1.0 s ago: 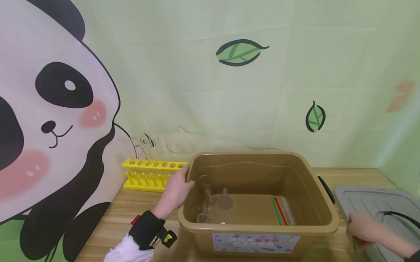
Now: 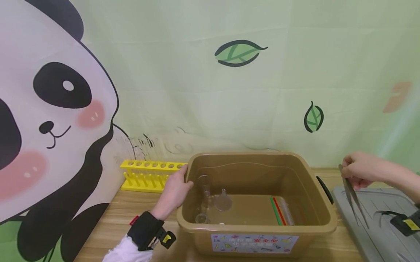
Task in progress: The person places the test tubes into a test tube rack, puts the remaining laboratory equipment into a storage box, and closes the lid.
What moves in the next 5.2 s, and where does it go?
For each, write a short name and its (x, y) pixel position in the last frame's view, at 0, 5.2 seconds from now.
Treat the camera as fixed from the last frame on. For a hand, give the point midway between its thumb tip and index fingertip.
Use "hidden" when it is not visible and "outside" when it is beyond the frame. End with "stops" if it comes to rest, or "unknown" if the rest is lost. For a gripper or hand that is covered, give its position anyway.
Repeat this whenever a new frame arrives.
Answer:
metal tweezers: (354, 197) (271, 211)
right hand: (331, 172) (260, 170)

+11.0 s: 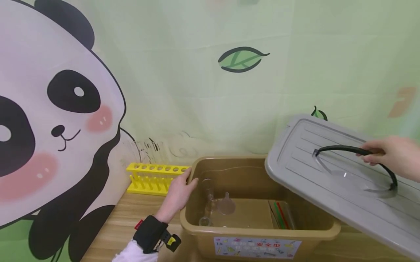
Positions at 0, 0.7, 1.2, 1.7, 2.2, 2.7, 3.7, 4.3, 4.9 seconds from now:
gray box lid with black handle: (351, 182) (293, 185) (266, 188) (258, 192) (255, 195) stops
right hand: (347, 153) (284, 159) (257, 164) (249, 169) (245, 173) (245, 168) (251, 196) (253, 186) (304, 167)

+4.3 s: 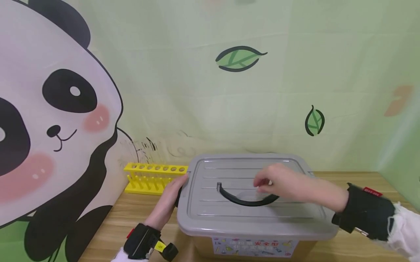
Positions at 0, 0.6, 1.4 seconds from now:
right hand: (251, 185) (301, 166) (308, 182)

